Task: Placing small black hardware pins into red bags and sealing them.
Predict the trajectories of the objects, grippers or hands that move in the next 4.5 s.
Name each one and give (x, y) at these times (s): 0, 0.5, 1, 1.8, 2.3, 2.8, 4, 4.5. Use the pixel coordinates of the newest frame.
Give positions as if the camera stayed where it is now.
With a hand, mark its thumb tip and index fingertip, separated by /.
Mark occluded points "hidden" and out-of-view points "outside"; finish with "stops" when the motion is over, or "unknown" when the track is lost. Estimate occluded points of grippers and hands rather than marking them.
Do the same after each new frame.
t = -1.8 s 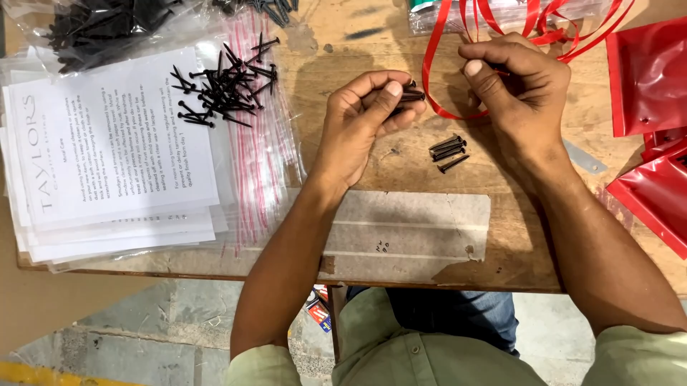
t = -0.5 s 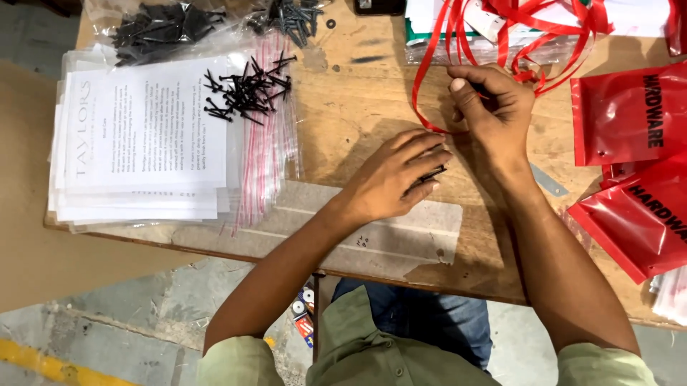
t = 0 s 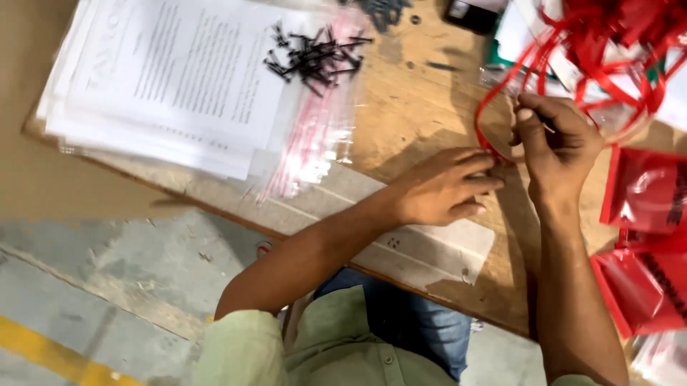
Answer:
left hand: (482, 211)/(501, 182) (468, 219)/(481, 193) (472, 220)/(492, 184) (483, 215)/(513, 171) (464, 192)/(492, 128) (469, 186)/(499, 129) (497, 202)/(535, 140) (480, 187)/(511, 139)
right hand: (526, 112)/(523, 99) (363, 52)/(350, 28) (373, 35)/(373, 25) (444, 105)/(459, 82) (518, 215)/(527, 205) (510, 209)/(518, 190) (500, 196)/(504, 160) (498, 191)/(495, 160)

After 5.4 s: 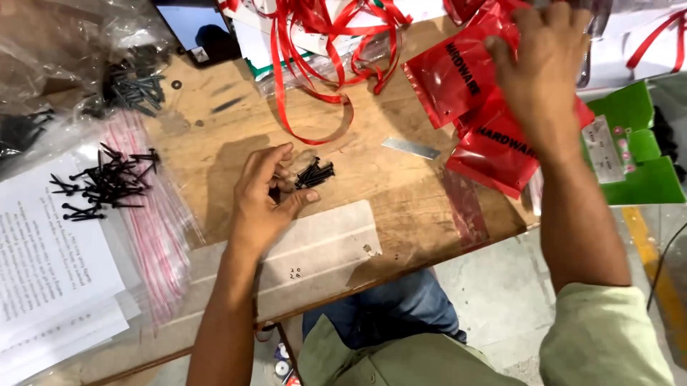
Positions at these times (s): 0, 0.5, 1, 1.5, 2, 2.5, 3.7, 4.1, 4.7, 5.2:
red HARDWARE bag: (456, 73) (456, 73) (440, 80) (430, 76) (243, 151) (216, 141) (231, 162) (241, 161) (244, 164) (251, 161)
small bunch of black screws: (313, 174) (313, 174) (313, 174) (313, 174) (313, 174) hidden (319, 187) (312, 180) (316, 178) (318, 172)
left hand: (319, 194)/(292, 146) (319, 194)/(293, 148) (318, 197)/(288, 149) (318, 199)/(289, 150) (314, 202)/(209, 139) (290, 177)/(187, 147) (273, 171)/(180, 146) (278, 175)/(186, 146) (280, 176)/(192, 149) (281, 179)/(199, 147)
right hand: (501, 45)/(512, 22) (452, 72)/(470, 15) (447, 86)/(471, 36) (458, 39)/(464, 12) (281, 98)/(244, 70) (230, 191)/(162, 172) (330, 196)/(310, 172) (333, 177)/(322, 166) (335, 185)/(321, 168) (328, 178)/(331, 164)

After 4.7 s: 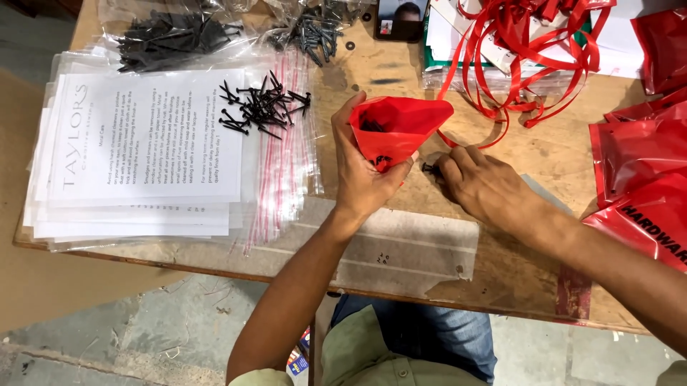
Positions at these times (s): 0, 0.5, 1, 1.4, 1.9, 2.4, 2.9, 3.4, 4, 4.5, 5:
red HARDWARE bag: (396, 129) (400, 129) (407, 130) (411, 135) (407, 135) (394, 135) (440, 131) (457, 161) (436, 176) (424, 160) (437, 157)
small bunch of black screws: (432, 169) (437, 165) (477, 131) (443, 104) hidden hidden hidden hidden hidden hidden hidden
left hand: (416, 153)/(360, 96) (413, 157)/(364, 97) (417, 159)/(371, 102) (423, 169)/(377, 104) (424, 168)/(381, 103) (425, 157)/(371, 99) (429, 178)/(405, 111) (428, 177)/(424, 140) (419, 171)/(422, 133) (408, 154)/(404, 121) (405, 154)/(405, 125)
right hand: (453, 183)/(447, 162) (449, 174)/(459, 163) (472, 148)/(485, 151) (455, 120)/(474, 110) (423, 132)/(440, 120) (409, 182)/(413, 160) (510, 151)/(471, 134) (468, 184)/(462, 142) (461, 165)/(464, 131) (446, 184)/(449, 156) (543, 140)/(551, 139)

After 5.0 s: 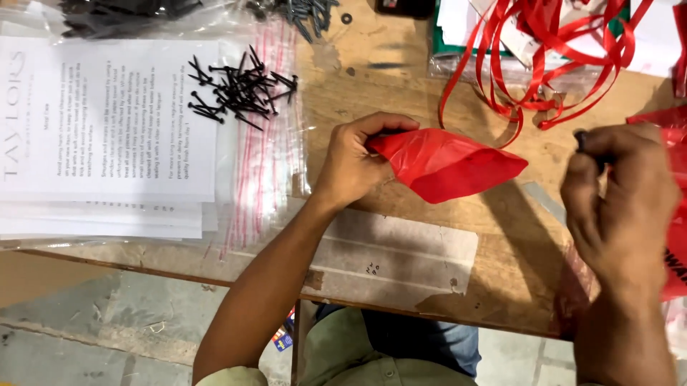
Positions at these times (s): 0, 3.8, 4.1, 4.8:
red HARDWARE bag: (449, 164) hidden (502, 190) (502, 163)
left hand: (411, 158)/(413, 125) (510, 163)/(512, 120) (472, 197)/(477, 168) (464, 172)/(467, 156)
right hand: (577, 155)/(588, 156) (455, 139)/(451, 123) (516, 190)/(520, 172) (504, 173)/(493, 158)

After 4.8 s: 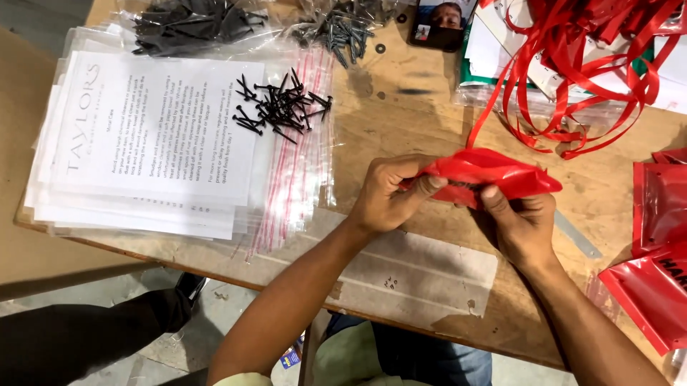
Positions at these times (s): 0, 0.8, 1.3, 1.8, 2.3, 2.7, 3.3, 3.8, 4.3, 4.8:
red HARDWARE bag: (485, 178) (463, 187) (475, 185) (468, 176) (475, 184) (474, 185) (475, 184) (476, 185) (473, 189) (473, 191)
left hand: (445, 182)/(451, 169) (425, 174)/(431, 173) (445, 179)/(440, 150) (424, 167)/(424, 147) (445, 183)/(448, 162) (442, 186)/(444, 168) (445, 191)/(443, 171) (448, 192)/(445, 167) (449, 193)/(444, 175) (447, 193)/(444, 177)
right hand: (489, 189)/(480, 174) (499, 193)/(494, 186) (503, 192)/(512, 191) (523, 185)/(545, 172) (515, 194)/(519, 177) (507, 198)/(520, 173) (497, 196)/(513, 171) (497, 197)/(514, 172) (490, 198)/(508, 180) (489, 199)/(506, 188)

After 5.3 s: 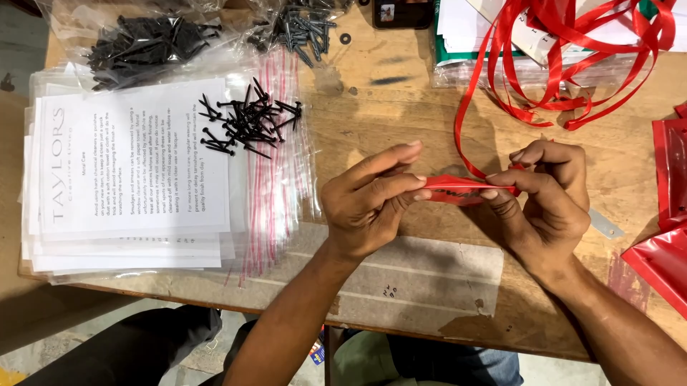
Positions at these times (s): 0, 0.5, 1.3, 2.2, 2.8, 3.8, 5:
left hand: (427, 191)/(420, 178) (427, 192)/(418, 181) (411, 179)/(417, 170) (420, 179)/(420, 160) (426, 186)/(425, 175) (433, 194)/(424, 159) (431, 195)/(424, 170)
right hand: (481, 189)/(494, 180) (480, 192)/(498, 177) (514, 189)/(521, 184) (497, 186)/(519, 171) (490, 194)/(511, 167) (489, 189)/(498, 168) (492, 188)/(486, 169)

